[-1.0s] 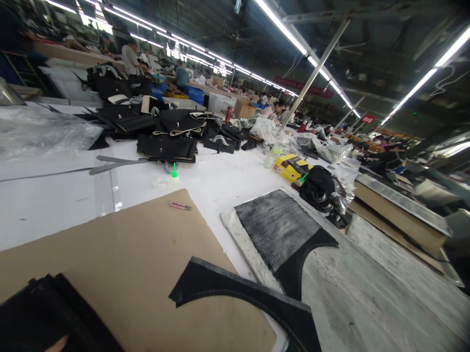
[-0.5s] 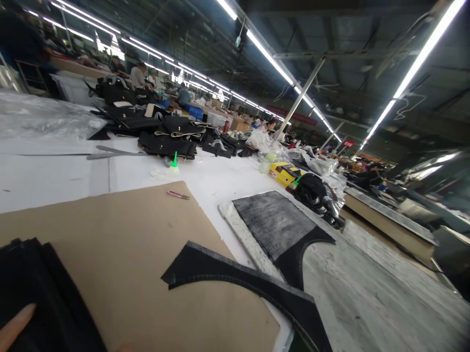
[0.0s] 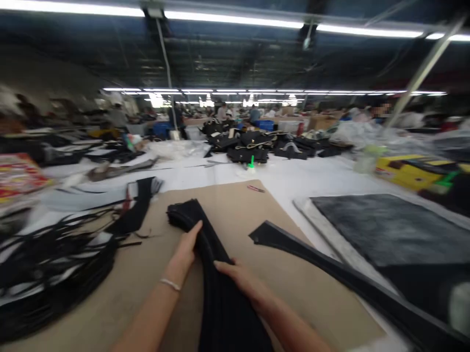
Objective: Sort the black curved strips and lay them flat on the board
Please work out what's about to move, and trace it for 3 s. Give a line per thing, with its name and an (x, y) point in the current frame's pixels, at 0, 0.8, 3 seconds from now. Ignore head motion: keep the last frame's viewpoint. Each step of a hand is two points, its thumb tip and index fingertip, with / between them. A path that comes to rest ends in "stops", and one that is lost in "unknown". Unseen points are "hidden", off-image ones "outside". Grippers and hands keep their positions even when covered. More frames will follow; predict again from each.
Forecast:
stack of black curved strips: (217, 274) (212, 307) (220, 318)
left hand: (201, 224)/(202, 228) (177, 261)/(196, 272) (198, 267)/(206, 272)
right hand: (210, 264)/(208, 269) (212, 313)/(211, 317) (214, 320)/(213, 319)

